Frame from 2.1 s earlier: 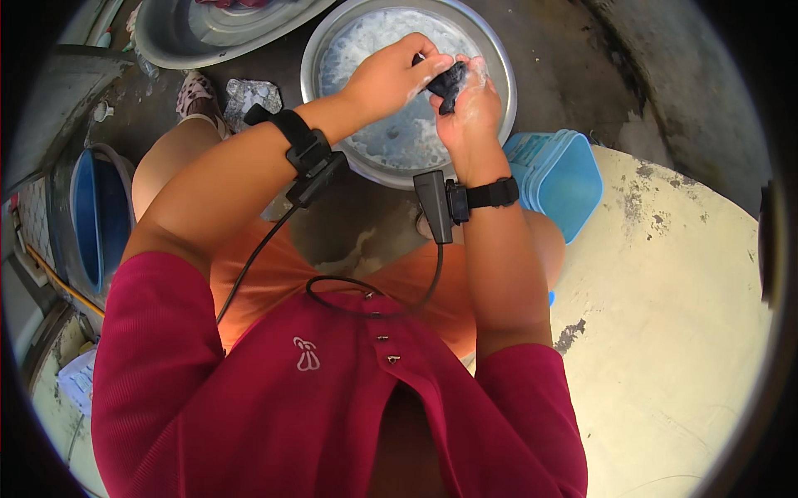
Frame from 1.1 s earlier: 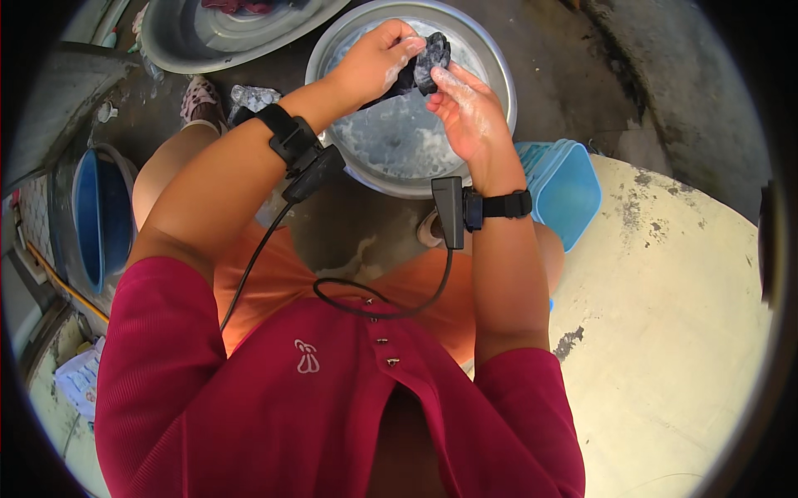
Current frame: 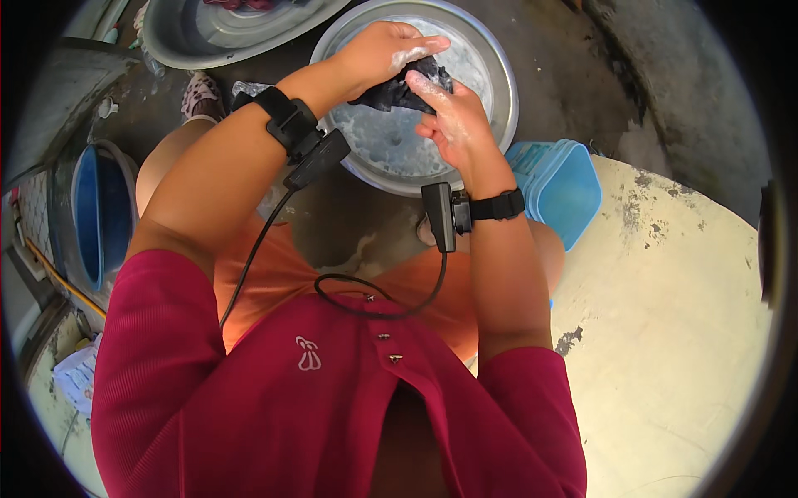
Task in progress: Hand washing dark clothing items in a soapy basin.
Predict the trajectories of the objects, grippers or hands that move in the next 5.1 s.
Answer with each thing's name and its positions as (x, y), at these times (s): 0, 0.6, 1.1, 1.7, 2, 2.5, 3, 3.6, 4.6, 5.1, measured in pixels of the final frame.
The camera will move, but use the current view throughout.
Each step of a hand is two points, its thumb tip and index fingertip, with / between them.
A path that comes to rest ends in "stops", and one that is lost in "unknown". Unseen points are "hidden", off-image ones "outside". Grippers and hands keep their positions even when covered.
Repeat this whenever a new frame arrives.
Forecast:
small black sock: (405, 87) (443, 65) (432, 112) (441, 96) (449, 93) (462, 95) (420, 107) (456, 73) (468, 91) (448, 108)
left hand: (446, 42)/(429, 57) (421, 54)/(426, 45) (450, 71)/(426, 76) (441, 81)/(420, 78) (397, 94)/(418, 77) (462, 108)/(451, 82) (450, 59)/(430, 66) (449, 75)/(455, 59) (454, 97)/(442, 76) (470, 92)/(450, 88)
right hand: (421, 65)/(419, 79) (467, 80)/(467, 67) (457, 62)/(432, 63) (471, 59)/(451, 68) (496, 54)/(490, 63) (445, 72)/(425, 73) (451, 61)/(424, 56) (455, 63)/(436, 59) (509, 77)/(478, 57) (449, 76)/(429, 75)

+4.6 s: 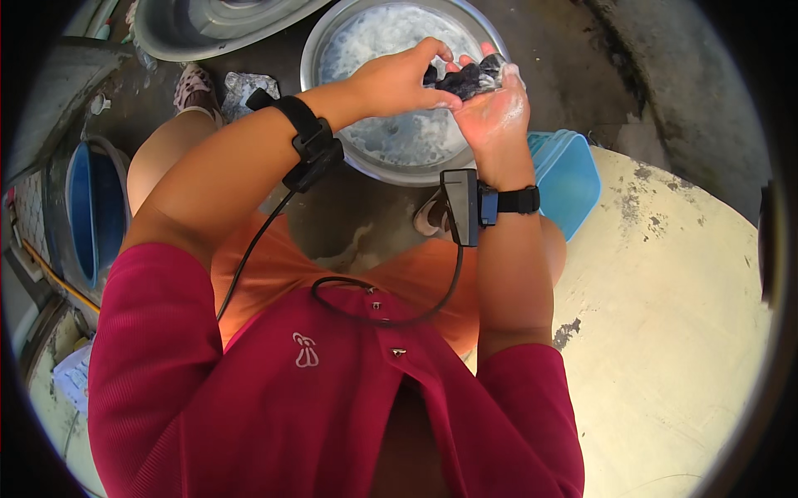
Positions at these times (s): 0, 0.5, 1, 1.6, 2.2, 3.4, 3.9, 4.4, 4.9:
small black sock: (468, 80) (446, 96) (424, 114) (476, 72) (419, 76) (417, 98) (461, 64) (464, 77) (460, 78)
left hand: (453, 85)/(440, 64) (470, 80)/(448, 76) (473, 71)/(446, 66) (464, 93)/(451, 79) (429, 28)/(413, 23) (457, 50)/(431, 58) (465, 65)/(470, 55) (469, 76)/(475, 68) (483, 83)/(457, 82)
right hand: (510, 65)/(478, 45) (447, 64)/(427, 63) (448, 57)/(426, 56) (483, 59)/(470, 61) (432, 40)/(420, 49) (445, 46)/(421, 50) (468, 49)/(437, 45) (471, 50)/(443, 37) (449, 68)/(420, 64)

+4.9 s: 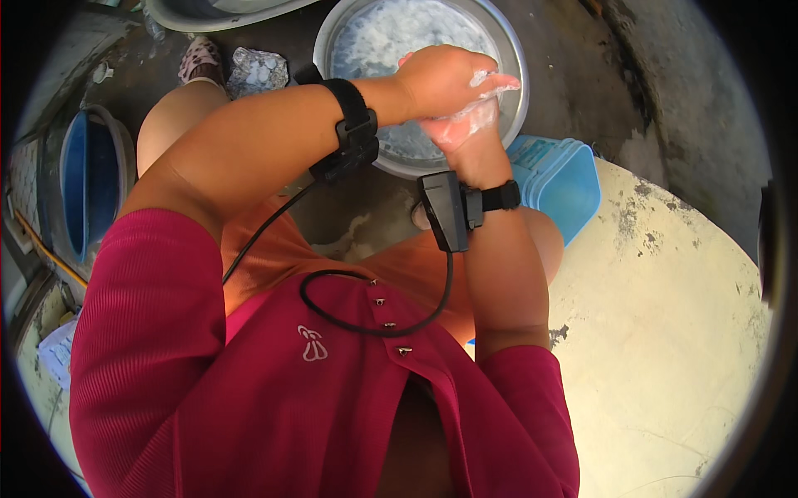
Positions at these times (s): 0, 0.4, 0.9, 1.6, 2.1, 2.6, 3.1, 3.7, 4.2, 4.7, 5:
small black sock: (481, 77) (477, 77) (475, 77) (456, 81) (472, 82) (461, 74) (482, 84) (400, 102) (383, 132) (401, 94) (403, 103)
left hand: (505, 86)/(478, 80) (478, 80)/(485, 63) (478, 65)/(472, 47) (481, 59)/(479, 41) (463, 77)/(460, 55) (476, 23)/(469, 32) (465, 99)/(475, 72) (399, 75)/(382, 66) (368, 118)/(369, 111) (410, 87)/(407, 72) (408, 111)/(409, 93)
right hand: (471, 66)/(442, 58) (490, 57)/(470, 49) (496, 56)/(470, 53) (481, 52)/(450, 43) (490, 47)/(463, 44) (482, 44)/(455, 51) (503, 53)/(484, 58) (420, 86)/(411, 89) (399, 133)/(415, 126) (425, 90)/(412, 80) (423, 91)/(404, 94)

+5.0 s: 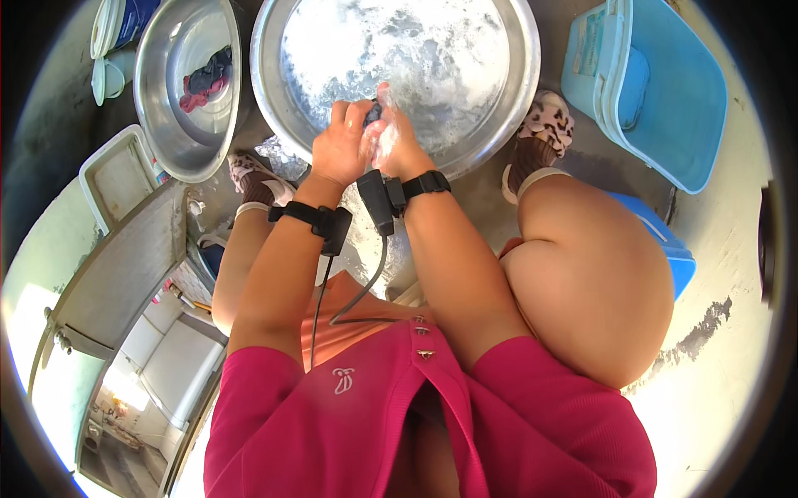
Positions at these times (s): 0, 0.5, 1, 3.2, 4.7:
small black sock: (373, 115) (375, 136) (404, 127) (414, 117) (390, 126)
left hand: (380, 121)/(370, 101) (384, 99)/(370, 104) (380, 127)/(381, 112) (391, 139)/(407, 135) (393, 90)/(380, 102)
right hand: (387, 81)/(367, 105) (390, 85)/(379, 98) (423, 120)/(435, 103) (397, 116)/(396, 102) (417, 78)/(394, 93)

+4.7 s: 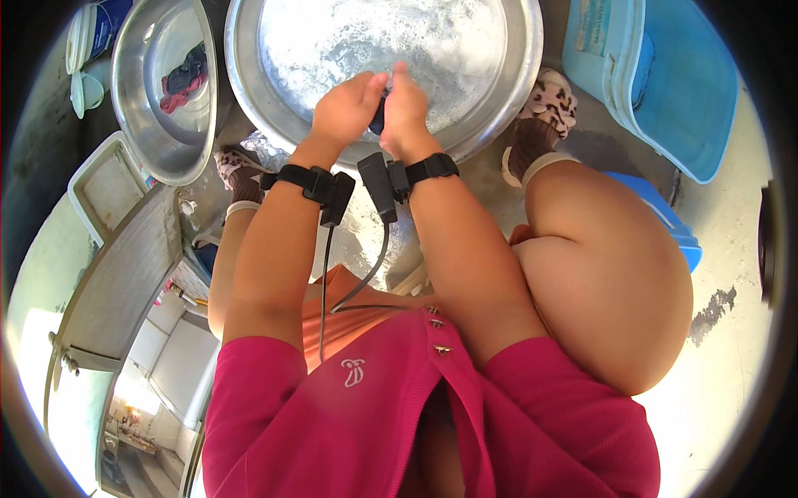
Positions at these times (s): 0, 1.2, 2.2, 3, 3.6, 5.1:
small black sock: (379, 112) (370, 104) (381, 85) (393, 94) (404, 100) (395, 88)
left hand: (381, 74)/(367, 87) (377, 93)/(354, 80) (368, 83)/(365, 74) (370, 109)/(375, 94) (377, 135)/(393, 133) (374, 95)/(365, 76)
right hand: (406, 59)/(382, 76) (380, 57)/(357, 84) (400, 85)/(409, 78) (418, 71)/(411, 66) (428, 67)/(407, 74) (411, 83)/(422, 78)

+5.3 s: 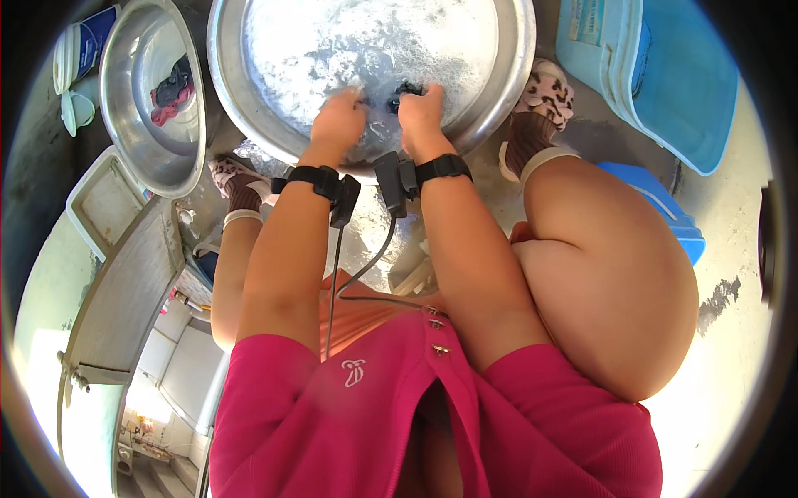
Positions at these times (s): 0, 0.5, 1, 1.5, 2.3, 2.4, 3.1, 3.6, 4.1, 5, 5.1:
small black sock: (395, 98) (362, 83) (346, 91) (360, 105) (380, 109) (361, 106) (380, 82) (360, 93) (360, 99) (378, 102) (368, 94)
left hand: (364, 104)/(364, 90) (367, 81)/(350, 69) (329, 60)/(335, 86) (346, 89)/(345, 71) (385, 84)/(371, 107) (364, 70)/(358, 93) (355, 94)/(340, 80) (346, 79)/(343, 78) (372, 89)/(354, 84) (364, 80)/(367, 82) (352, 64)/(366, 68)
right hand: (405, 91)/(421, 81) (372, 56)/(347, 80) (356, 59)/(353, 84) (354, 82)/(362, 58) (389, 63)/(377, 81) (371, 72)/(358, 84) (403, 68)/(398, 78) (378, 56)/(353, 70) (367, 59)/(348, 87) (397, 67)/(398, 71) (390, 59)/(376, 71)

